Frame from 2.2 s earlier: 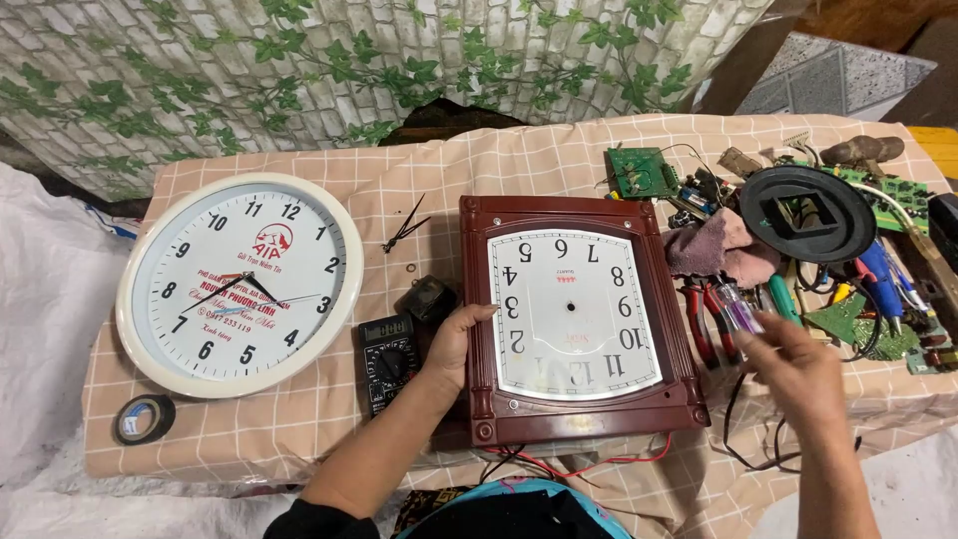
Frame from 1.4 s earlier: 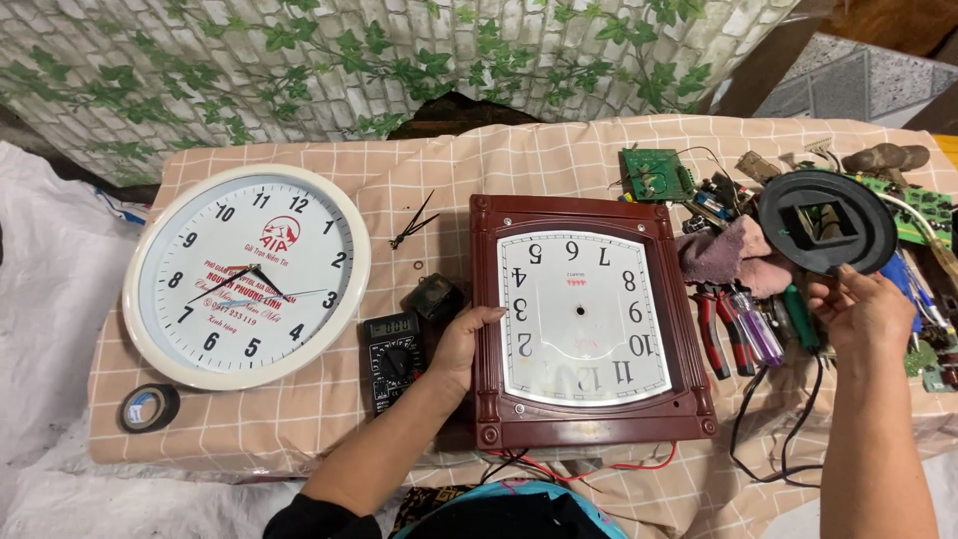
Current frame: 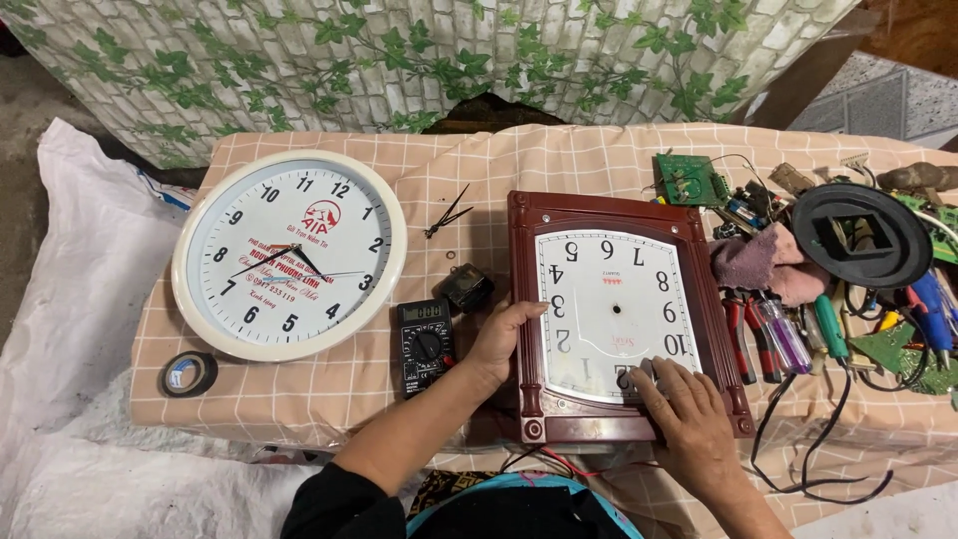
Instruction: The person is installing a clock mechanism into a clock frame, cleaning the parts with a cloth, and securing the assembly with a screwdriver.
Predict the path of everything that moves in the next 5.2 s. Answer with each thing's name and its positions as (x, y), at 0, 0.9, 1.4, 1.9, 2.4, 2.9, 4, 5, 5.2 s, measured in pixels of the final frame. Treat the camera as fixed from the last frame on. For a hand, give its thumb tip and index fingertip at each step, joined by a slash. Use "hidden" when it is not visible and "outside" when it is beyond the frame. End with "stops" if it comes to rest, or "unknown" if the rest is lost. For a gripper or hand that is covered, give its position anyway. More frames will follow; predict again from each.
maroon rectangular clock frame with black back: (621, 313) (639, 307) (688, 334) (788, 294) (662, 271) (644, 311) (620, 321) stops
left hand: (544, 308)/(548, 303) (502, 284)/(506, 252) (518, 268)/(544, 252) (557, 337)/(556, 305) (544, 270)/(520, 293) (561, 308)/(512, 287) (535, 319)/(524, 285) (547, 360)/(533, 296) (466, 281)/(459, 249)
right hand: (637, 434)/(637, 376) (683, 398)/(672, 388) (782, 430)/(760, 405) (928, 346)/outside (854, 284)/(890, 219) (721, 320)/(748, 289) (688, 319)/(721, 295) (687, 328)/(709, 304) (686, 329)/(709, 305)

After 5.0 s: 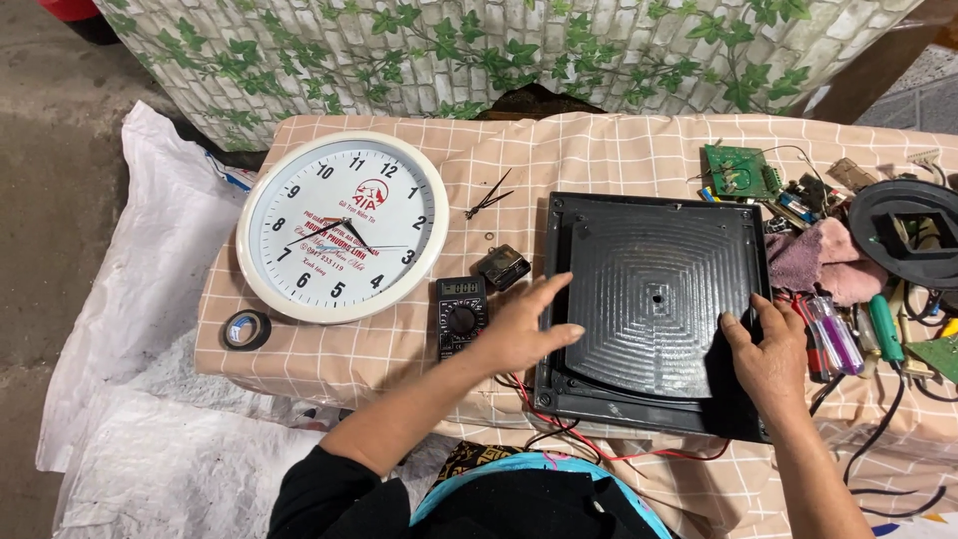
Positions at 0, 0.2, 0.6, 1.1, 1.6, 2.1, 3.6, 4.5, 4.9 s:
small black clock mechanism: (503, 268) (503, 268) (506, 266) (505, 265) (510, 252) (509, 250) (644, 332) (670, 287) (660, 293)
left hand: (583, 333)/(572, 273) (508, 255)/(503, 224) (517, 289)/(490, 242) (513, 291)/(495, 253) (509, 277)/(497, 238) (492, 268)/(498, 247) (630, 358)/(661, 288) (622, 327)/(626, 283) (621, 312)/(630, 275)
right hand: (729, 318)/(755, 297) (729, 319)/(754, 298) (730, 320)/(754, 298) (730, 322)/(753, 299) (732, 323)/(755, 300) (734, 324)/(756, 301) (654, 377)/(673, 315) (669, 322)/(697, 269) (659, 327)/(681, 276)

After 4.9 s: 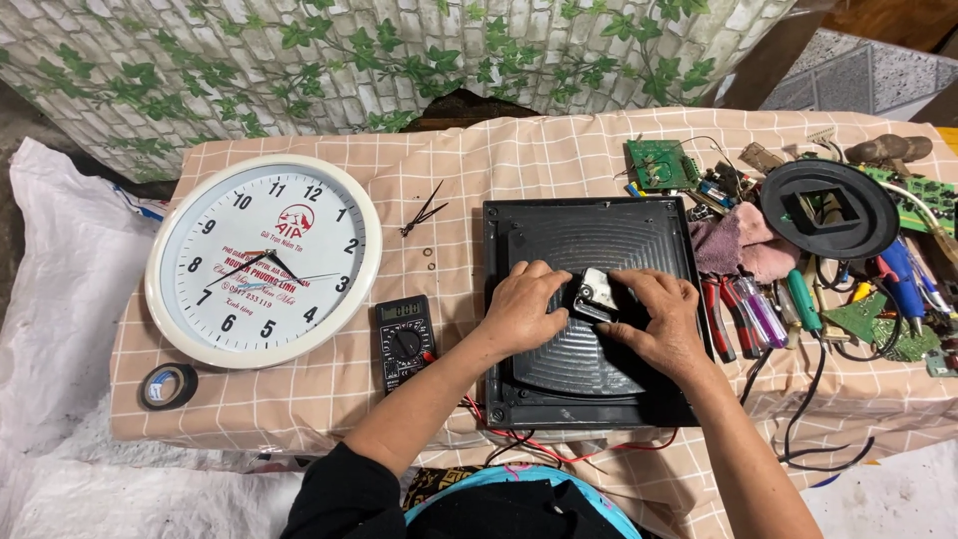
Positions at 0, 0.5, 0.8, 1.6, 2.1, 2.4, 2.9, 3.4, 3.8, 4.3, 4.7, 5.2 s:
small black clock mechanism: (596, 295) (591, 298) (591, 301) (591, 300) (596, 301) (595, 300) (593, 299) (595, 299) (595, 300) (595, 301) (597, 296) (556, 263)
round black plastic cover with square opening: (828, 210) (828, 210) (828, 210) (828, 210) (828, 210) (828, 210) (828, 210) (828, 210) (828, 210) (828, 210) (825, 209) (868, 194)
left hand: (562, 317)/(567, 279) (576, 333)/(573, 282) (579, 337)/(571, 278) (578, 336)/(572, 277) (577, 332)/(569, 287) (580, 329)/(573, 273) (579, 329)/(573, 275) (579, 329)/(573, 274) (579, 330)/(573, 274) (587, 326)/(575, 273) (595, 321)/(577, 269) (566, 289)/(536, 244)
right hand: (599, 328)/(614, 275) (603, 341)/(619, 283) (612, 325)/(589, 271) (597, 347)/(620, 284) (608, 325)/(627, 280) (608, 323)/(629, 278) (607, 319)/(619, 294) (607, 322)/(621, 293) (608, 321)/(620, 296) (687, 289)/(713, 255) (852, 236)/(846, 254) (857, 247)/(897, 253)

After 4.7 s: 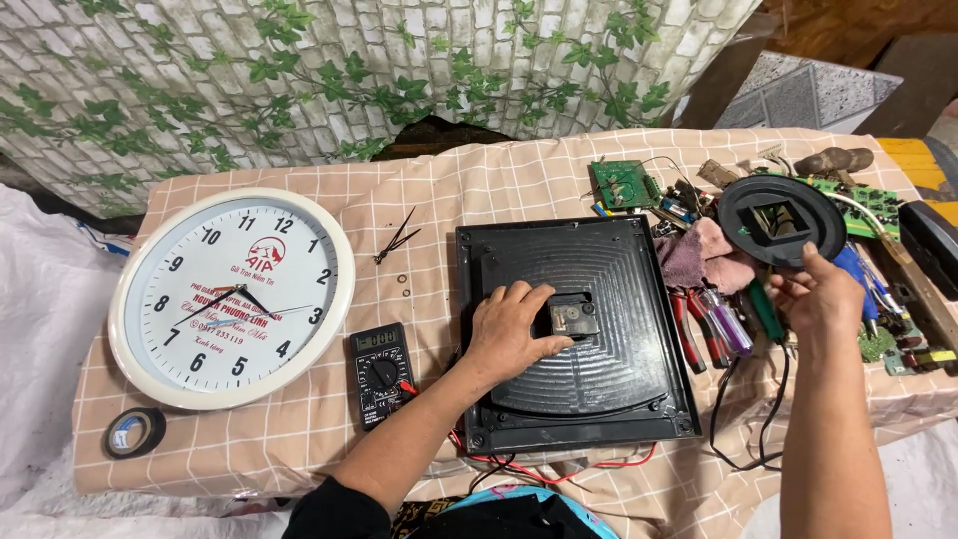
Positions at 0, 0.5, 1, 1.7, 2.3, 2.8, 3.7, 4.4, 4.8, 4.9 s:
small black clock mechanism: (570, 316) (528, 286) (486, 262) (489, 267) (547, 304) (570, 320) stops
round black plastic cover with square opening: (780, 222) (815, 207) (650, 285) (569, 324) stops
left hand: (570, 341)/(550, 291) (539, 312)/(508, 269) (496, 287)/(458, 248) (503, 291)/(464, 252) (551, 337)/(525, 282) (565, 349)/(551, 293) (564, 342)/(559, 293) stops
right hand: (806, 247)/(802, 264) (810, 257)/(846, 262) (694, 323)/(690, 271) (556, 382)/(548, 333) (572, 382)/(569, 349) (609, 358)/(619, 333) (585, 341)/(595, 306) stops

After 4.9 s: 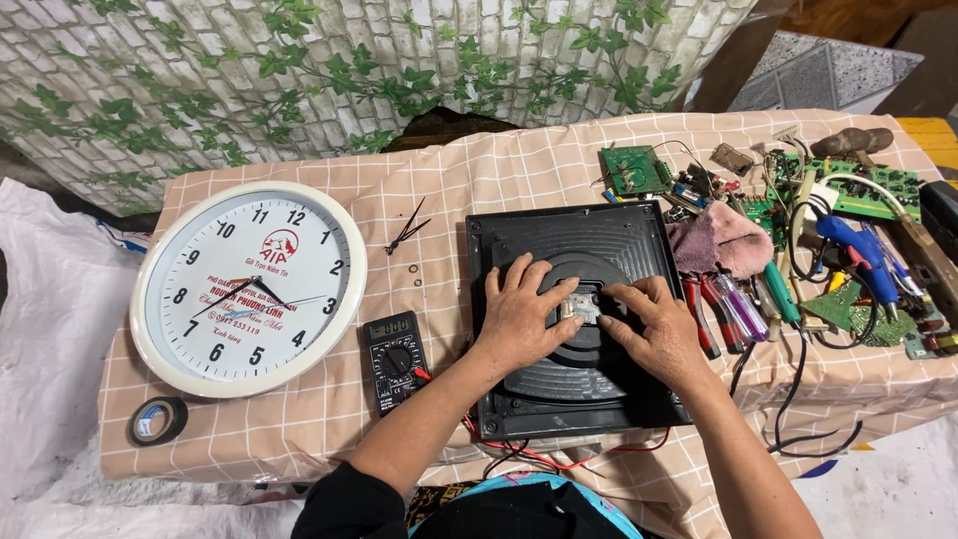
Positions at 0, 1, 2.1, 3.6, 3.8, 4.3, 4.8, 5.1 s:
left hand: (580, 321)/(573, 284) (572, 312)/(575, 287) (572, 312)/(578, 295) (572, 359)/(564, 303) (589, 365)/(582, 291) (587, 367)/(589, 302) (586, 346)/(583, 302) (581, 324)/(582, 297)
right hand: (601, 323)/(606, 289) (603, 322)/(608, 279) (600, 316)/(599, 296) (623, 412)/(605, 334) unknown

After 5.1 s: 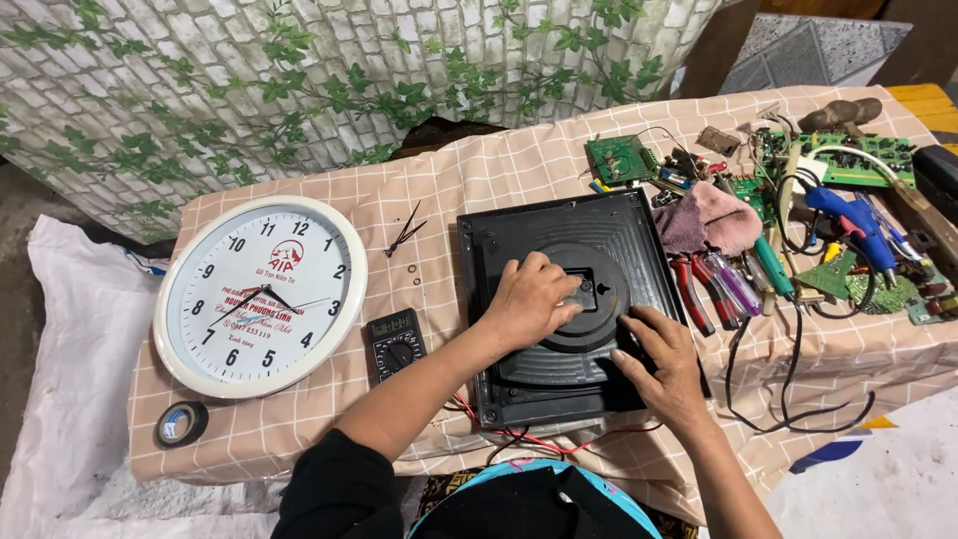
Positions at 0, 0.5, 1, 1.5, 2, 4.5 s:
pink cloth: (707, 222) (707, 222) (707, 222) (707, 222) (707, 222) (853, 240)
left hand: (576, 312)/(576, 286) (579, 307)/(579, 275) (588, 331)/(575, 287) (587, 336)/(575, 289) (587, 335)/(575, 288) outside
right hand: (613, 356)/(622, 317) (613, 357)/(623, 319) (622, 368)/(626, 332) (574, 449)/(553, 406) outside/(765, 446) (952, 230)/(921, 197)

